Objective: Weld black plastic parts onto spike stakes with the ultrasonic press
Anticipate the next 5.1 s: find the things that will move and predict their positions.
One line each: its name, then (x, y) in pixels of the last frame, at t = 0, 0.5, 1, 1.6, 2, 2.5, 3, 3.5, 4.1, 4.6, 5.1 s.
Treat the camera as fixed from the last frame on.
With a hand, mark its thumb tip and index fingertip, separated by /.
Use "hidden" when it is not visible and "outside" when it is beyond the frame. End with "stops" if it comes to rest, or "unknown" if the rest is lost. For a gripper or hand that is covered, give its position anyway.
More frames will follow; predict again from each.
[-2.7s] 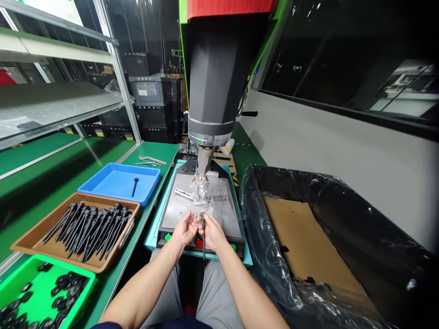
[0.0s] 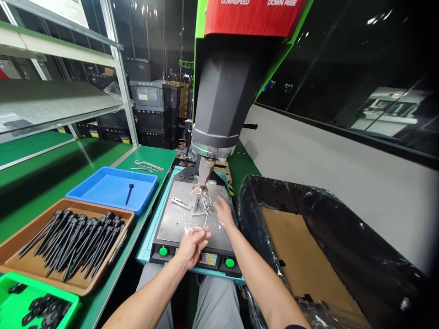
black spike stake: (199, 199) (199, 199) (199, 199) (199, 199) (199, 199) (199, 199) (199, 199) (199, 199) (199, 199) (201, 194) (200, 235)
left hand: (206, 230)/(201, 231) (205, 232)/(201, 233) (182, 266)/(180, 261) (164, 248)/(154, 240) (164, 248)/(156, 239) (168, 229)/(165, 222) (191, 208)/(186, 201) (182, 191)/(177, 186) (186, 210)/(184, 196) (191, 200)/(189, 188) (186, 204)/(186, 192)
right hand: (213, 202)/(215, 196) (211, 214)/(209, 211) (234, 261)/(236, 252) (234, 261)/(243, 253) (233, 262)/(240, 255) (233, 264)/(242, 255) (233, 267)/(241, 258) (236, 270)/(242, 260) (184, 224)/(186, 209) (200, 187)/(200, 185) (198, 220)/(199, 221)

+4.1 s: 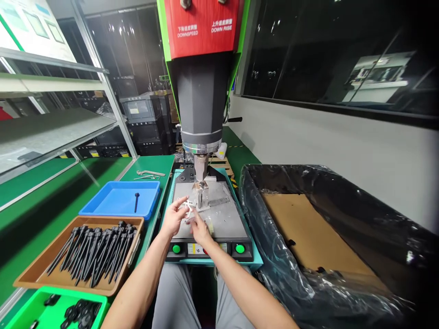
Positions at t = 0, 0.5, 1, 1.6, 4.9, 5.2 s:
black spike stake: (201, 196) (203, 192) (208, 229) (202, 242) hidden hidden
black spike stake: hidden hidden hidden hidden (271, 315) (205, 275)
left hand: (190, 207)/(186, 195) (193, 197)/(190, 187) (190, 202)/(188, 191) (199, 255)/(198, 238) (181, 256)/(180, 252) (186, 259)/(185, 252)
right hand: (192, 222)/(191, 208) (201, 185)/(200, 183) (203, 215)/(205, 216) (194, 248)/(200, 236) (256, 310)/(247, 309) (209, 283)/(202, 288)

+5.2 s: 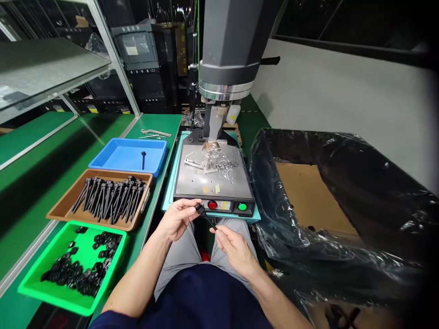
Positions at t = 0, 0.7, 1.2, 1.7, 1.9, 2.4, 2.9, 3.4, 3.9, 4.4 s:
black spike stake: (211, 223) (211, 226) (227, 233) (225, 222) (220, 217) (210, 178) (214, 154) (212, 154) (210, 158) (210, 158)
small black plastic cap: (200, 208) (203, 210) (221, 211) (219, 202) (214, 198) (214, 170) (215, 146) stops
left hand: (197, 210)/(195, 204) (204, 213)/(202, 206) (210, 200)/(207, 193) (198, 162)/(194, 166) (197, 164)/(196, 168) (200, 161)/(202, 163) (206, 159)/(206, 161) (206, 159)/(204, 162) (210, 169)/(209, 174) (209, 168)/(207, 174)
right hand: (216, 229)/(208, 232) (214, 231)/(207, 236) (224, 210)/(221, 216) (222, 200)/(220, 207) (217, 194)/(213, 197) (207, 166)/(208, 163) (212, 146)/(215, 143) (214, 144)/(212, 141) (225, 155)/(224, 153) (224, 155)/(223, 154)

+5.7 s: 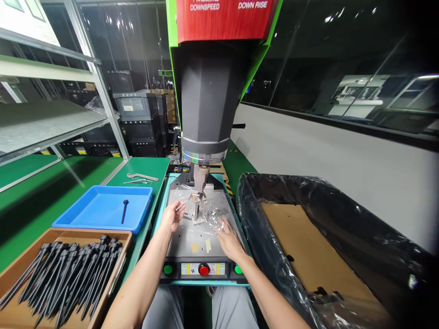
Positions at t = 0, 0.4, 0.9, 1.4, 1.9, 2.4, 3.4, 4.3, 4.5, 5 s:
clear plastic film: (206, 212) (207, 212) (207, 212) (207, 212) (207, 212) (207, 212) (206, 213) (200, 204) (199, 202) (200, 206)
black spike stake: (198, 206) (198, 206) (198, 206) (198, 206) (198, 206) (198, 206) (198, 206) (198, 202) (199, 202) (202, 252)
left hand: (179, 201)/(178, 202) (168, 206)/(171, 208) (165, 271)/(157, 258) (168, 268)/(158, 256) (167, 265)/(157, 256) (167, 269)/(157, 256) (195, 220)/(193, 217) (191, 200)/(183, 190) (187, 196)/(182, 188) (180, 206)/(175, 201)
right hand: (220, 235)/(212, 229) (237, 253)/(232, 247) (239, 268)/(251, 252) (239, 269)/(251, 252) (239, 267)/(250, 252) (238, 267)/(250, 252) (214, 263)/(210, 254) (198, 195)/(198, 192) (197, 194)/(200, 192) (196, 254)/(199, 248)

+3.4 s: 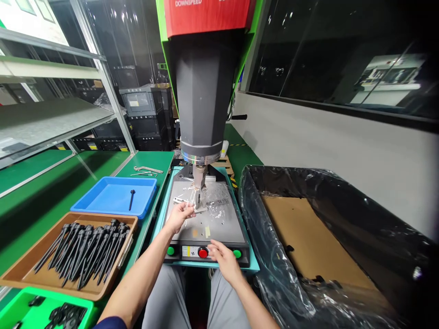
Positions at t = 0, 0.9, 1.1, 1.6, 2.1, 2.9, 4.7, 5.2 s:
clear plastic film: (206, 202) (200, 194) (200, 192) (201, 196) (204, 195) stops
black spike stake: (199, 196) (199, 192) (200, 192) (201, 235) (197, 240) (157, 257) hidden hidden
small black plastic cap: hidden hidden hidden (198, 231) (196, 235) (156, 240) hidden hidden
left hand: (194, 207)/(193, 205) (190, 188)/(185, 180) (188, 185)/(183, 178) (181, 195)/(177, 191) (194, 252)/(194, 248) (148, 267)/(151, 266) outside (106, 283)/(102, 296)
right hand: (212, 246)/(209, 240) (199, 185)/(198, 183) (197, 184)/(200, 183) (194, 236)/(198, 232) (189, 243)/(195, 233) (160, 259)/(164, 251) unknown

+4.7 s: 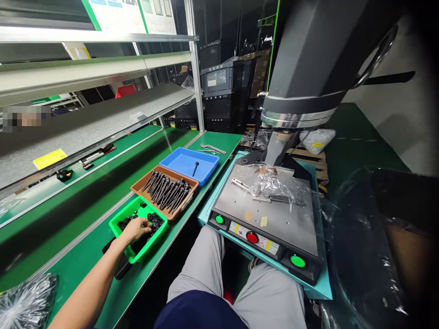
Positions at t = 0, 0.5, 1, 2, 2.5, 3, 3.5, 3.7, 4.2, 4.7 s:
clear plastic film: (272, 185) (272, 185) (272, 185) (272, 185) (272, 185) (272, 185) (273, 186) (281, 183) (267, 184) (269, 179)
black spike stake: hidden hidden (329, 315) (264, 250) (266, 249) (271, 252) (295, 215) (312, 212) (266, 198) (271, 179)
small black plastic cap: hidden hidden (232, 217) (261, 238) (263, 239) (270, 227) (273, 207) (274, 200) (276, 185) (274, 170)
left hand: (150, 229)/(148, 230) (178, 209)/(175, 215) (234, 218)/(233, 212) (259, 241)/(264, 237) (257, 239)/(265, 239) (260, 226)/(261, 217) (248, 185)/(246, 184) (254, 187)/(251, 184) (256, 186)/(243, 170) (260, 182)/(259, 174)

